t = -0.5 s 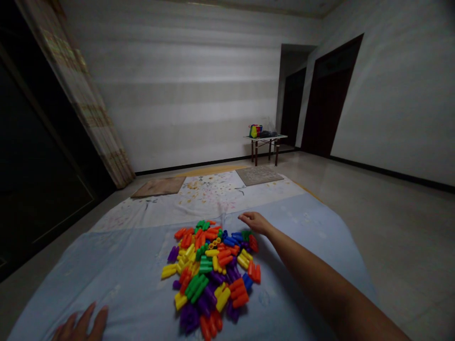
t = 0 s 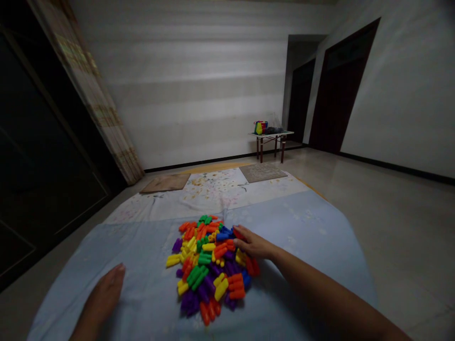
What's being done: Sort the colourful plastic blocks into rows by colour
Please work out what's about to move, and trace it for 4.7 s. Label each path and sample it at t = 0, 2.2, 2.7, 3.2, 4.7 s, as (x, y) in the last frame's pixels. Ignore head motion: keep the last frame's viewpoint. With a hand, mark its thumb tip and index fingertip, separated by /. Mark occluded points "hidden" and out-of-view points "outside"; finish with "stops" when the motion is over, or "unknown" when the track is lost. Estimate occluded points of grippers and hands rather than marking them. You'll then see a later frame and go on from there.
right hand: (233, 241)/(234, 227) (308, 237)/(311, 228) (315, 242)/(317, 231) (317, 243)/(319, 233) (278, 234)/(279, 223)

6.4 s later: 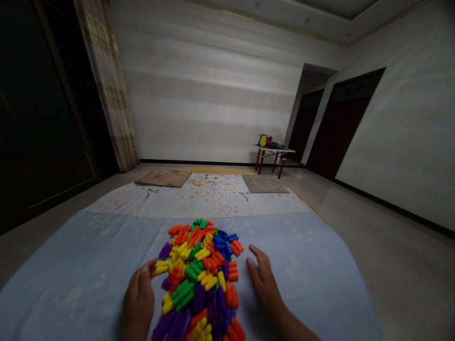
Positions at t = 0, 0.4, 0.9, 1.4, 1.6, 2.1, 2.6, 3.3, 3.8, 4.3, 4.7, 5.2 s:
purple plastic block: hidden hidden hidden hidden hidden (229, 272) (229, 272) (229, 272) (233, 261) (255, 248) (257, 258) (258, 256)
blue plastic block: hidden (219, 242) (201, 243) (195, 262) (195, 262) hidden hidden hidden hidden hidden hidden hidden
left hand: (145, 271)/(154, 263) (148, 271)/(158, 265) (157, 271)/(166, 263) (162, 270)/(171, 262) (170, 269)/(179, 265) (165, 267)/(174, 267) (164, 264)/(177, 262) (148, 264)/(161, 268) (146, 267)/(160, 272) (143, 258)/(160, 261) (133, 260)/(149, 259) (131, 265)/(146, 264)
right hand: (249, 263)/(248, 249) (239, 254)/(240, 245) (201, 243)/(199, 237) (235, 244)/(230, 242) (227, 262)/(220, 259) (243, 257)/(237, 257) (243, 256)/(237, 256) (236, 260)/(235, 263) (236, 263)/(233, 257) (262, 252)/(256, 246) (265, 266)/(262, 251) (262, 264)/(258, 253)

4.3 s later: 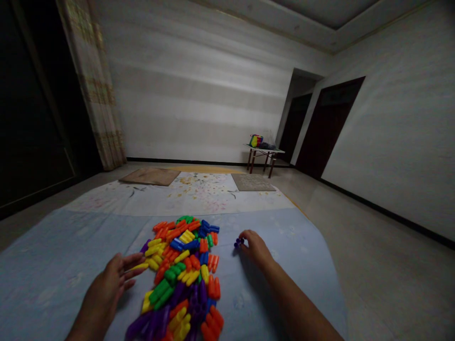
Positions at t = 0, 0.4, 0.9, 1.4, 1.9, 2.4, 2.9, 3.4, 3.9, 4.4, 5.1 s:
purple plastic block: (239, 243) (241, 252) (241, 251) (239, 249) (239, 249) (233, 222) (232, 215) stops
orange plastic block: (204, 245) (204, 245) (204, 245) (204, 245) (204, 245) (204, 245) (204, 245) (204, 245) hidden hidden (231, 247)
left hand: (124, 256)/(142, 258) (114, 259)/(131, 258) (111, 264)/(128, 263) (116, 263)/(131, 260) (236, 249)/(233, 237) (233, 227)/(232, 221) (232, 219)/(229, 212) (211, 225)/(209, 225) (210, 253)/(211, 246) (219, 265)/(220, 259) (233, 236)/(229, 241)
right hand: (245, 247)/(240, 242) (247, 260)/(245, 246) (245, 258)/(242, 248) (251, 245)/(249, 242) (269, 233)/(265, 237) (268, 232)/(263, 237) (267, 232)/(263, 238) (267, 233)/(263, 238) (263, 237)/(261, 241) (265, 239)/(262, 241) (273, 235)/(270, 236)

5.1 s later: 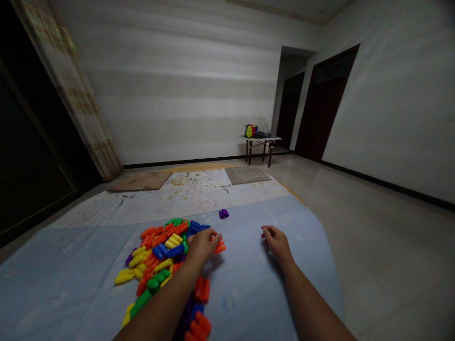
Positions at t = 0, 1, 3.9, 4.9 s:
orange plastic block: (220, 246) (223, 245) (251, 210) (247, 208)
left hand: (220, 235)/(217, 240) (224, 251)/(223, 241) (112, 268)/(119, 270) (117, 268)/(123, 268)
right hand: (263, 229)/(261, 229) (258, 232)/(254, 232) (253, 212)/(255, 207) (208, 244)/(199, 235)

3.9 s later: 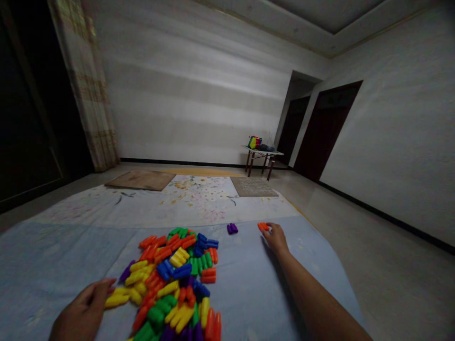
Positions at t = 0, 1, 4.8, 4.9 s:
orange plastic block: (213, 255) (217, 253) (266, 233) (267, 234)
right hand: (265, 229)/(267, 224) (218, 262)/(208, 250) (264, 232)/(268, 226) (265, 234)/(267, 231)

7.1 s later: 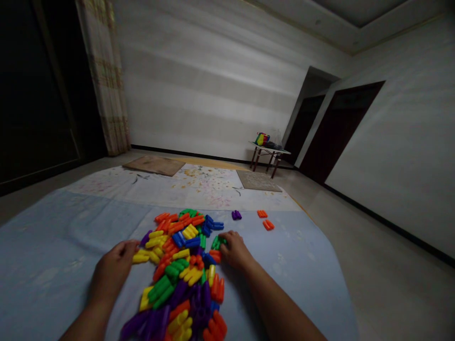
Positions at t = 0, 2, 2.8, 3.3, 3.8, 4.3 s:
green plastic block: (219, 243) (281, 241) stops
orange plastic block: (218, 289) (218, 289) (218, 289) (218, 286) (230, 265) (242, 260)
left hand: (137, 243)/(140, 245) (128, 248)/(132, 250) (134, 249)/(136, 250) stops
right hand: (222, 247)/(217, 238) (279, 245)/(284, 237) (262, 255)/(258, 249) (218, 300)/(212, 270) (235, 277)/(227, 253) (252, 266)/(247, 253)

